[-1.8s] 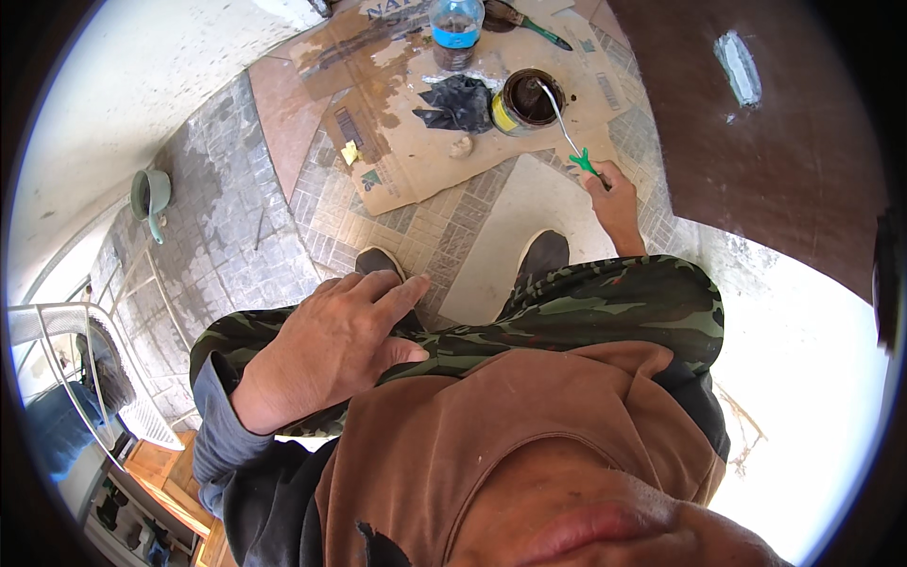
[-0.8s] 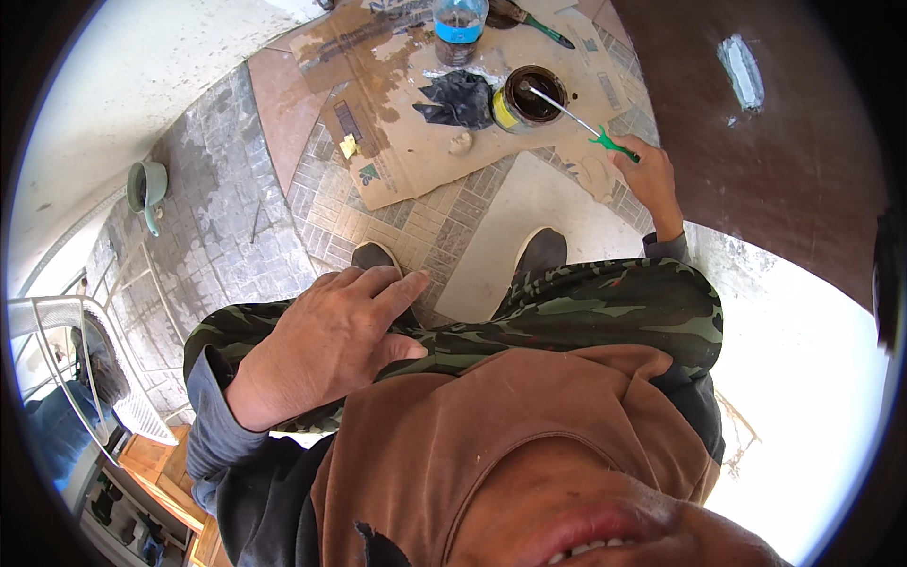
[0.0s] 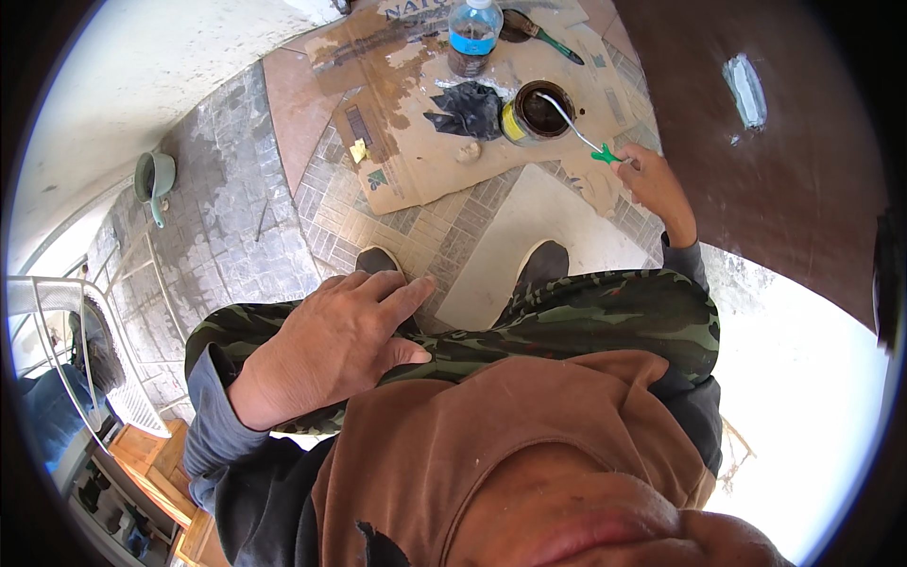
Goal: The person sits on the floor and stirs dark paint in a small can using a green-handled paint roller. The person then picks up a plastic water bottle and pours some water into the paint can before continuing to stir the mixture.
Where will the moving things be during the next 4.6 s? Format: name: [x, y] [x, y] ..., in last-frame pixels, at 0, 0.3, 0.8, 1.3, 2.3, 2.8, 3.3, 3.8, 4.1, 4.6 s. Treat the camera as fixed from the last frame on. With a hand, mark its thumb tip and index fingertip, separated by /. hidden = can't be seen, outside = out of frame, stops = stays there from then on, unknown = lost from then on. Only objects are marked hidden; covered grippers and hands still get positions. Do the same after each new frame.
green-handled paint roller: [590, 143] [578, 141] [578, 137] [578, 143] [592, 143] [590, 132] [588, 141] [576, 142] [569, 143] [564, 139]
right hand: [614, 169]/[615, 165] [605, 166]/[603, 163] [606, 162]/[604, 153] [602, 172]/[599, 168] [616, 166]/[616, 150] [616, 153]/[613, 139] [608, 165]/[610, 158] [598, 166]/[600, 161] [586, 174]/[591, 175] [586, 158]/[590, 157]

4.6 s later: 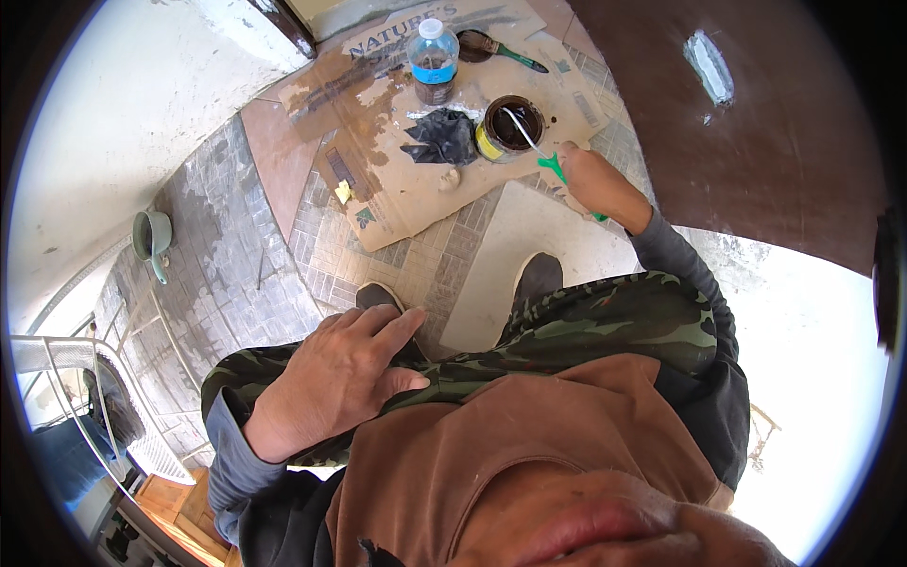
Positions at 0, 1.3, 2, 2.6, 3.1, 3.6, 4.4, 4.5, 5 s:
green-handled paint roller: [537, 152] [561, 153] [568, 155] [559, 164] [547, 168] stops
left hand: [420, 388]/[413, 311] [423, 386]/[415, 309] [426, 385]/[419, 308] [468, 253]/[448, 199] [527, 183]/[474, 143] [517, 163]/[479, 140] [514, 154]/[483, 144] stops
right hand: [562, 166]/[566, 165] [581, 179]/[581, 168] [592, 190]/[588, 181] [580, 195]/[577, 187] [566, 197]/[566, 185] stops

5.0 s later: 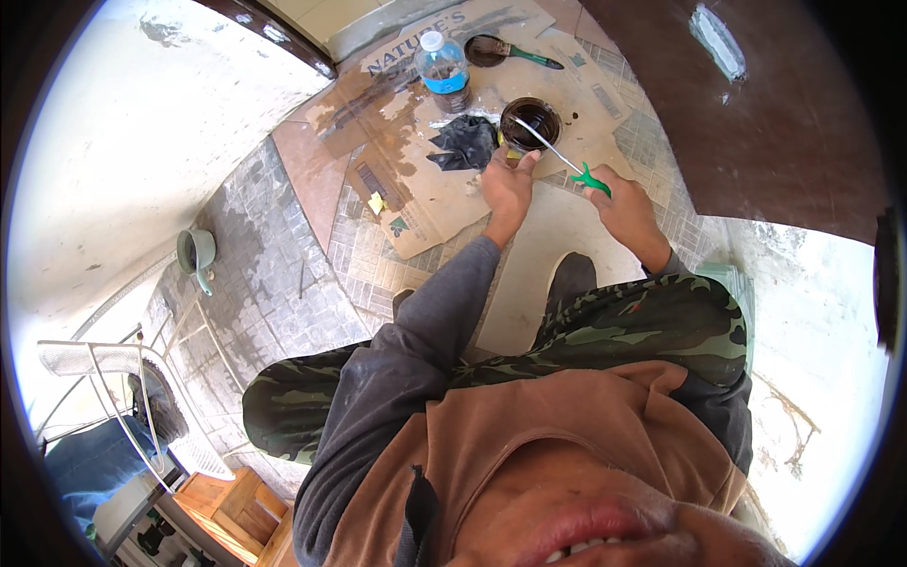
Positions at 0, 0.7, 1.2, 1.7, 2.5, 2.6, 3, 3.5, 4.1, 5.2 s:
green-handled paint roller: [570, 164] [575, 168] [574, 164] [591, 157] [589, 160] [585, 158] [575, 165] [583, 163] [588, 157] [598, 154]
right hand: [593, 191]/[593, 178] [595, 194]/[593, 178] [595, 190]/[597, 178] [611, 186]/[609, 170] [608, 188]/[607, 173] [606, 187]/[606, 174] [600, 193]/[598, 180] [604, 193]/[603, 179] [611, 186]/[604, 175] [611, 192]/[610, 189]

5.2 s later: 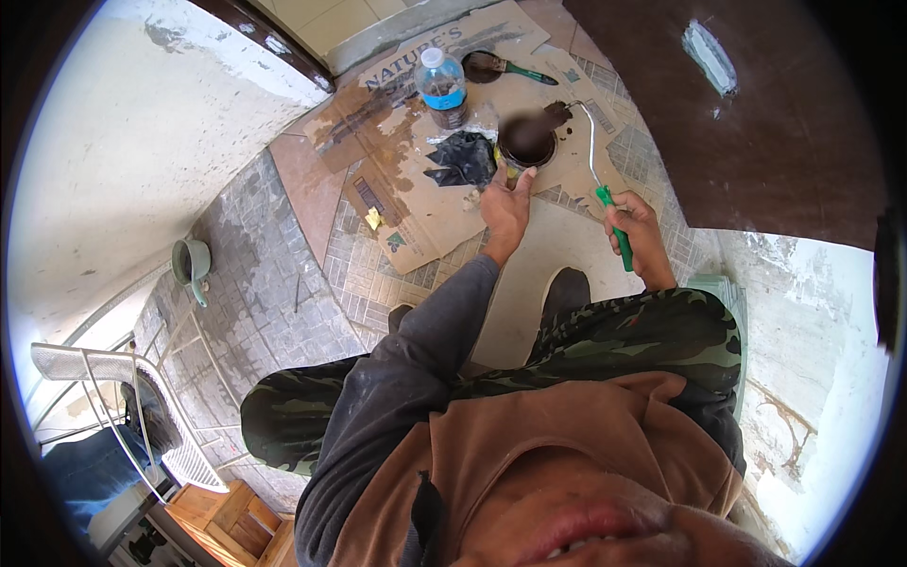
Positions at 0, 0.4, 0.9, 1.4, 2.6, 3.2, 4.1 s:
green-handled paint roller: [592, 170] [568, 186] [583, 178] [573, 186] [568, 175] [569, 189] [568, 176]
right hand: [605, 207]/[604, 205] [590, 212]/[593, 201] [602, 207]/[599, 192] [594, 211]/[592, 197] [586, 198]/[588, 189] [590, 214]/[592, 204] [589, 201]/[588, 186]

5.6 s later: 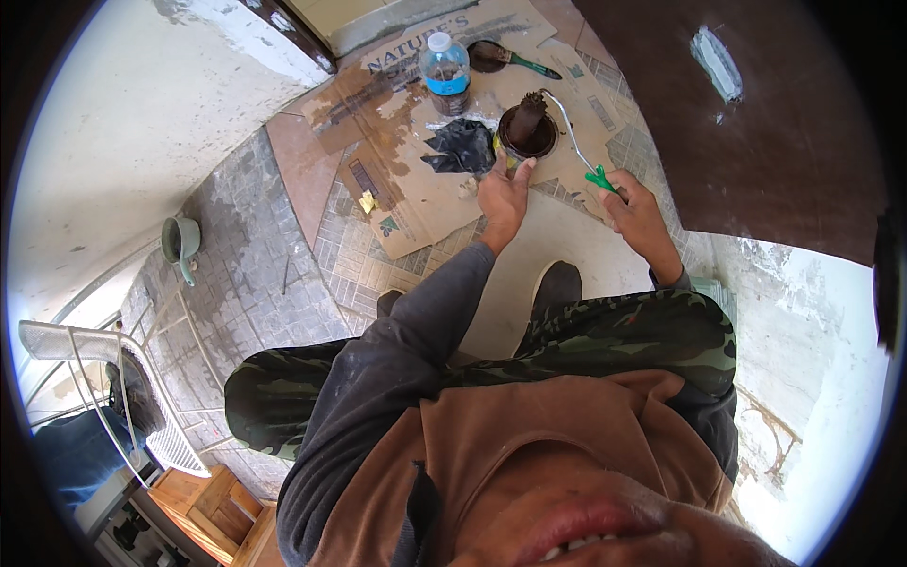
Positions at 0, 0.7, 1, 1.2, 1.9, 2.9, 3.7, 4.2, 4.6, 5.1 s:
green-handled paint roller: [582, 159] [588, 161] [566, 171] [566, 175] [568, 175] [577, 170] [575, 172] [594, 165] [593, 172] [608, 159]
right hand: [601, 197]/[598, 186] [607, 200]/[604, 189] [585, 199]/[587, 187] [583, 204]/[585, 191] [586, 203]/[586, 191] [594, 204]/[591, 202] [589, 198]/[590, 187] [606, 202]/[604, 197] [608, 204]/[606, 204] [622, 195]/[620, 190]

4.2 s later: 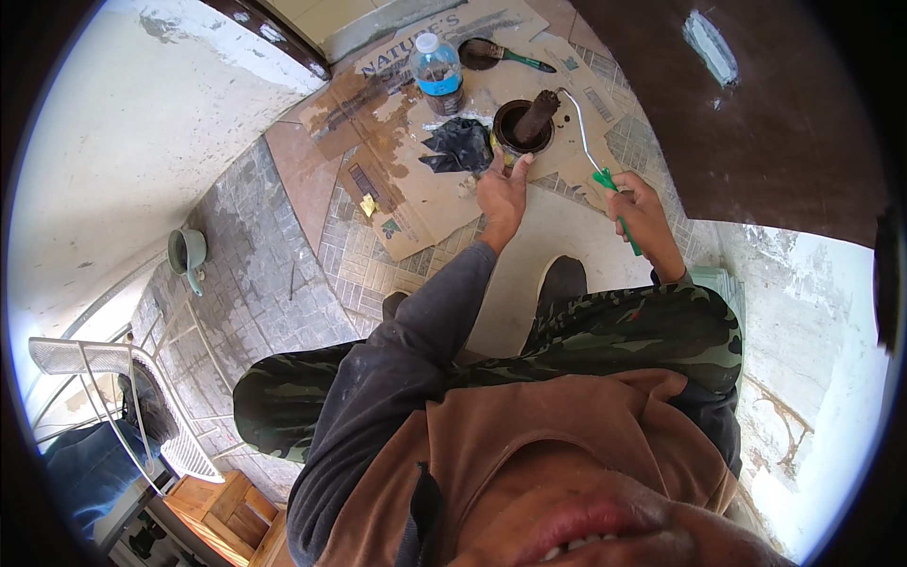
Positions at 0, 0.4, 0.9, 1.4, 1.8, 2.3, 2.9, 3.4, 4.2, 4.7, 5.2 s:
green-handled paint roller: [590, 157] [589, 165] [604, 151] [589, 157] [617, 151] [581, 170] [573, 177] [583, 182] stops
small yellow-labeled paint can: [522, 132] [522, 131] [522, 131] [523, 131] [522, 131] [520, 133] [526, 134] [522, 139] [517, 130] [530, 128] [554, 160]
left hand: [528, 157]/[493, 150] [528, 157]/[492, 148] [530, 157]/[495, 149] [530, 157]/[496, 149] [531, 157]/[499, 148] [534, 169]/[482, 139] [522, 154]/[528, 77] [508, 149]/[548, 88] [505, 136]/[554, 79] [520, 136]/[573, 73] [538, 170]/[599, 102]
right hand: [606, 194]/[604, 189] [608, 196]/[607, 196] [621, 186]/[620, 181] [606, 192]/[603, 189] [629, 188]/[625, 182] [590, 200]/[593, 189] [578, 213]/[585, 192] [591, 298]/[606, 279] [545, 371]/[563, 367] [541, 373]/[561, 370] [566, 354]/[594, 347]

